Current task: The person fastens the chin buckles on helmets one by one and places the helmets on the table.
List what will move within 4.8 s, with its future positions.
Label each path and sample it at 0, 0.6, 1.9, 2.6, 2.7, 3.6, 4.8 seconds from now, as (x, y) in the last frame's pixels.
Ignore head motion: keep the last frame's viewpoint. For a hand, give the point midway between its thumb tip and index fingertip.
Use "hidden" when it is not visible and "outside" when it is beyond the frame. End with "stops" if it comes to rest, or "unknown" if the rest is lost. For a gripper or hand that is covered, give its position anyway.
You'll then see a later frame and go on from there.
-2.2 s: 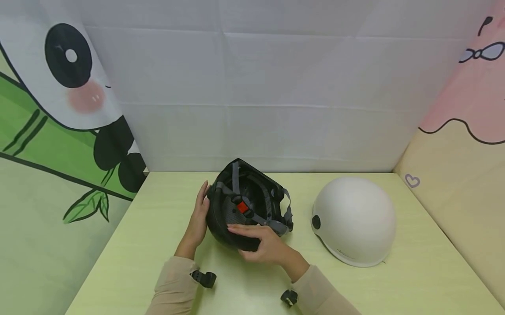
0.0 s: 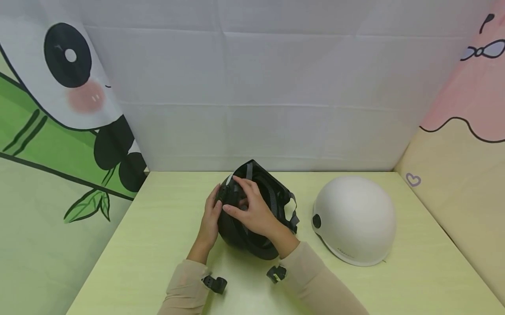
black helmet: (256, 210) (255, 210) (250, 206) (247, 204) (247, 204) (249, 205) (252, 205)
left hand: (213, 192) (215, 191) (223, 183) (230, 180) (231, 181) (238, 180) (226, 183)
right hand: (223, 191) (223, 189) (238, 179) (250, 177) (251, 177) (260, 178) (272, 183)

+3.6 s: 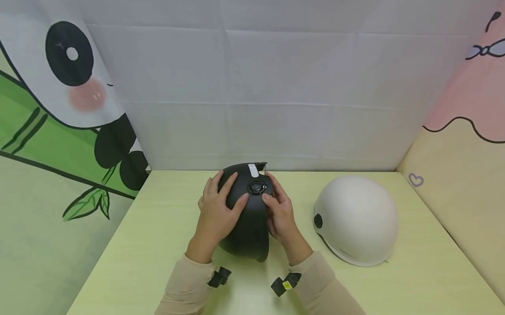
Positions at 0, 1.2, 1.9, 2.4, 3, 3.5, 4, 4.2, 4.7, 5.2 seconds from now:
black helmet: (245, 212) (249, 211) (251, 210) (253, 209) (255, 210) (261, 210) (259, 210) (259, 211) (260, 213) (261, 215)
left hand: (235, 185) (223, 188) (217, 192) (222, 191) (228, 192) (233, 197) (232, 198) (235, 200) (240, 203) (242, 204)
right hand: (257, 184) (270, 189) (275, 187) (271, 185) (262, 184) (262, 183) (263, 186) (266, 188) (271, 193) unknown

